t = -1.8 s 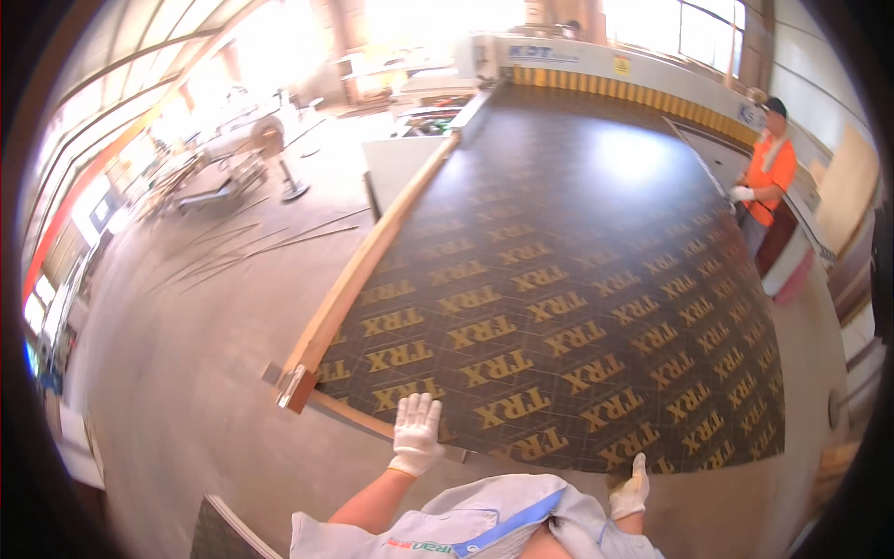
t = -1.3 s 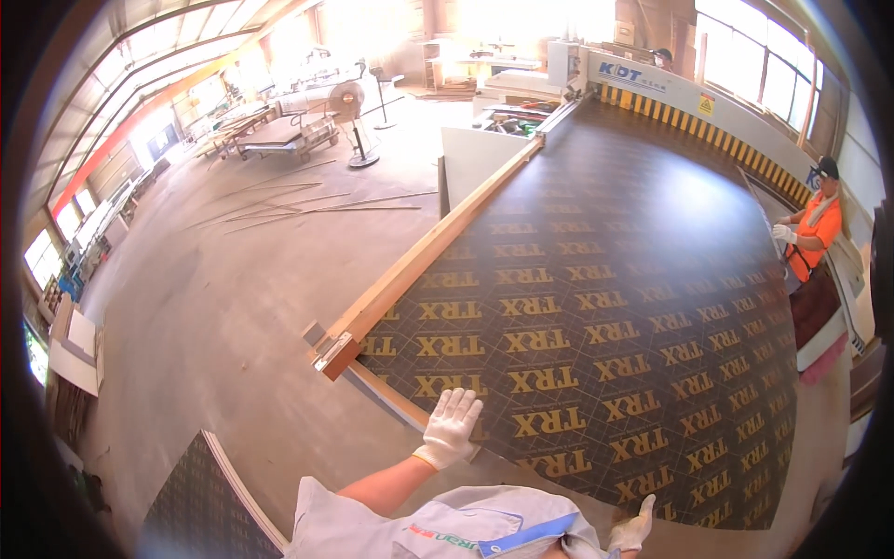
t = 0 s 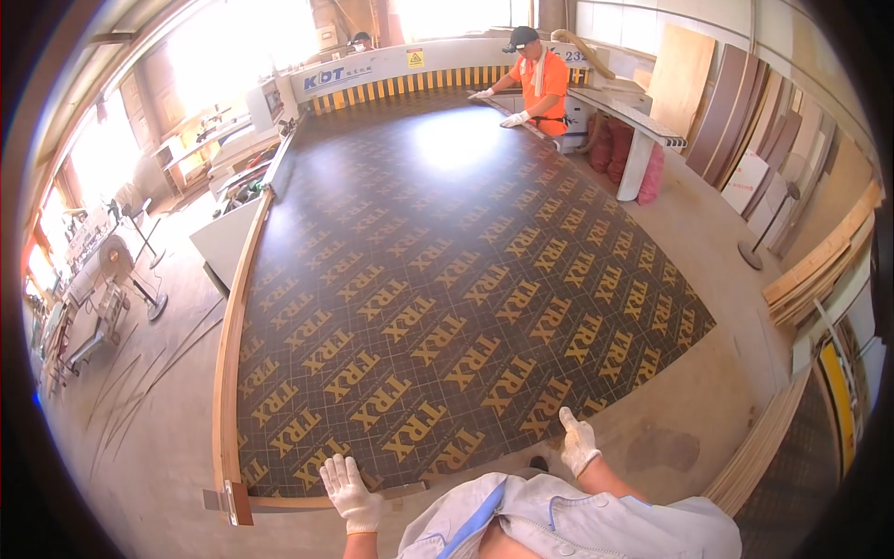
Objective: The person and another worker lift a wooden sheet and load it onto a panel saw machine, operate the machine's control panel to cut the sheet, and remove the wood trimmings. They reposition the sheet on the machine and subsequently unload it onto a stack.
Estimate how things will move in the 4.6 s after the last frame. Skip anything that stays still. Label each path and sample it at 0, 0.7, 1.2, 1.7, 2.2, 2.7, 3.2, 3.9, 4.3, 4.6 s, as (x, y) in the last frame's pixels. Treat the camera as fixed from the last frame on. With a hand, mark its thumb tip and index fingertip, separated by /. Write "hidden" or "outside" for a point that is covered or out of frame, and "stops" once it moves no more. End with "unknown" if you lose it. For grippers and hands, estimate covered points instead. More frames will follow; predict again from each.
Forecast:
dark plywood sheet with gold TRX print: (440, 259) (442, 261) (443, 255) (421, 252) (420, 246) (435, 250) (468, 254) (480, 245) (465, 208) (435, 183)
left hand: (367, 488)/(349, 462) (372, 489)/(352, 458) (388, 488)/(366, 453) (393, 479)/(381, 449) (414, 483)/(376, 441) (402, 471)/(372, 427) (389, 447)/(362, 406) (403, 366)/(405, 374) (426, 432)/(399, 416) (394, 437)/(368, 426)
right hand: (565, 409)/(561, 422) (566, 411)/(559, 421) (567, 410)/(565, 424) (575, 407)/(570, 416) (573, 413)/(568, 416) (570, 418)/(562, 424) (552, 426)/(539, 429) (595, 422)/(622, 404) (515, 373)/(514, 372) (396, 308)/(394, 309)

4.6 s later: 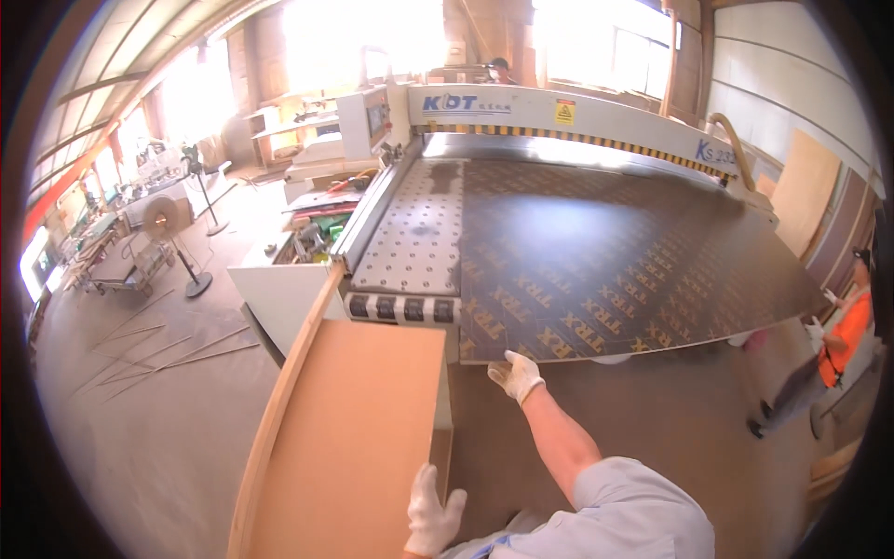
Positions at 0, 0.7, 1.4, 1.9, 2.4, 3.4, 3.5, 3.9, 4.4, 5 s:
dark plywood sheet with gold TRX print: (608, 240) (617, 196) (617, 196) (617, 196) (729, 307) (802, 316) (800, 312) (792, 312) (786, 312) (769, 313)
left hand: (472, 491)/(442, 467) (530, 339)/(522, 335) (617, 381)/(606, 385) (685, 415)/(673, 422) (736, 426)/(730, 439) (776, 478)/(771, 479) (781, 480)/(775, 479) (789, 443)/(782, 445) (794, 429)/(785, 439) (785, 431)/(764, 458)
right hand: (516, 351)/(510, 352) (638, 326)/(639, 327) (762, 430)/(758, 435) (775, 465)/(762, 471) (763, 473)/(754, 463) (806, 403)/(798, 406) (804, 409)/(798, 410) (817, 414)/(809, 425) (809, 390)/(802, 394) (803, 386)/(792, 397)

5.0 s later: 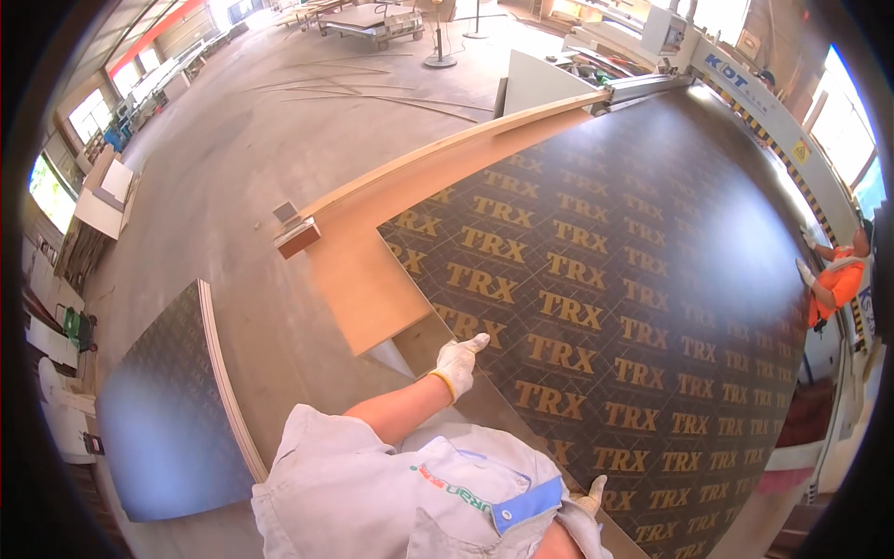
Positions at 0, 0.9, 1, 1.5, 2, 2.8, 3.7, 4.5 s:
dark plywood sheet with gold TRX print: (650, 273) (649, 287) (651, 291) (635, 289) (636, 283) (685, 273) (687, 273) (694, 276)
small hinged wooden stop block: (298, 239) (298, 239) (323, 262) (356, 239) stops
left hand: (486, 334)/(470, 340) (420, 314)/(418, 303) (392, 263)/(378, 241) (478, 374)/(466, 386) (481, 350)/(476, 363) (485, 345)/(485, 342) (494, 348)/(504, 353) (493, 349)/(500, 352)
right hand: (608, 475)/(594, 461) (606, 474)/(595, 467) (610, 478)/(598, 470) (607, 476)/(595, 468) (604, 480)/(591, 469) (603, 485)/(605, 495) (577, 478)/(608, 458) (578, 477)/(608, 458)

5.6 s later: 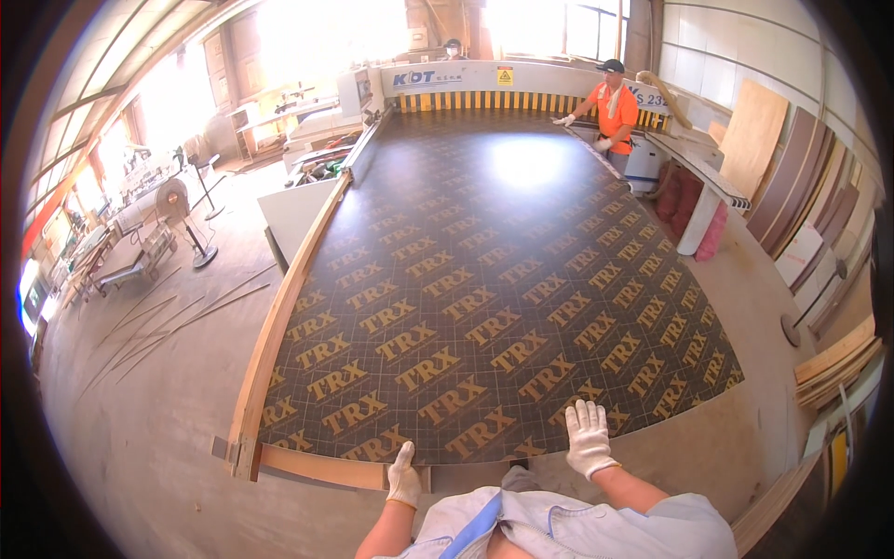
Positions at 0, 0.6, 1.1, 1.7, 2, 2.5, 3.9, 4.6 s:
dark plywood sheet with gold TRX print: (492, 254) (486, 255) (482, 259) (479, 260) (472, 262) (472, 260) (480, 269) (492, 266)

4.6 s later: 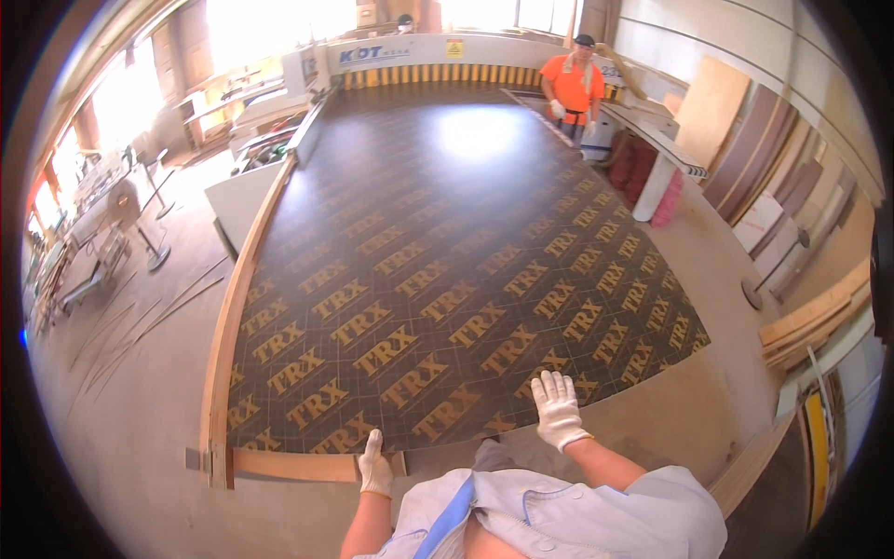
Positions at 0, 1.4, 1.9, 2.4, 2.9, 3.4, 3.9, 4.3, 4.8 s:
dark plywood sheet with gold TRX print: (447, 238) (440, 246) (413, 271) (427, 238) (448, 218) (442, 202) (444, 210) (454, 200) (453, 195)
left hand: (375, 432)/(383, 427) (355, 442)/(364, 438) (360, 437)/(365, 450) (365, 439)/(369, 438) (353, 431)/(356, 427) (359, 430)/(366, 427) (352, 426)/(360, 426) (362, 417)/(369, 420) (324, 411)/(329, 424)
right hand: (543, 410)/(538, 379) (606, 370)/(584, 380) (606, 385)/(593, 404) (616, 372)/(600, 377) (608, 379)/(588, 385) (623, 366)/(602, 371) (610, 391)/(588, 402) (629, 376)/(598, 395) (625, 368)/(594, 389)

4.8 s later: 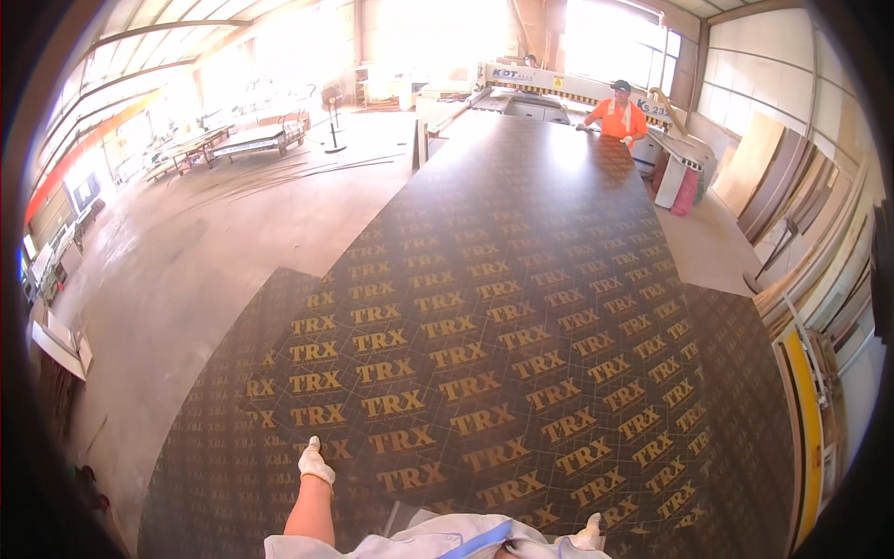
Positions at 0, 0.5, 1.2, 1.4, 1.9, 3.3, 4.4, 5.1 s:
dark plywood sheet with gold TRX print: (503, 279) (506, 282) (464, 311) (466, 323) (454, 304) (570, 343) (574, 378) (596, 377)
left hand: (313, 437)/(317, 445) (310, 433)/(316, 442) (307, 430)/(315, 444) (316, 427)/(320, 443) (325, 440)/(335, 451) (604, 480)/(563, 483) (540, 539)/(544, 544) (554, 541)/outside
right hand: (603, 512)/(566, 517) (601, 509)/(567, 515) (600, 506)/(583, 521) (598, 521)/(571, 533) (597, 522)/(575, 522) (717, 469)/(724, 460) (694, 499)/(697, 495) (700, 499)/(706, 498)

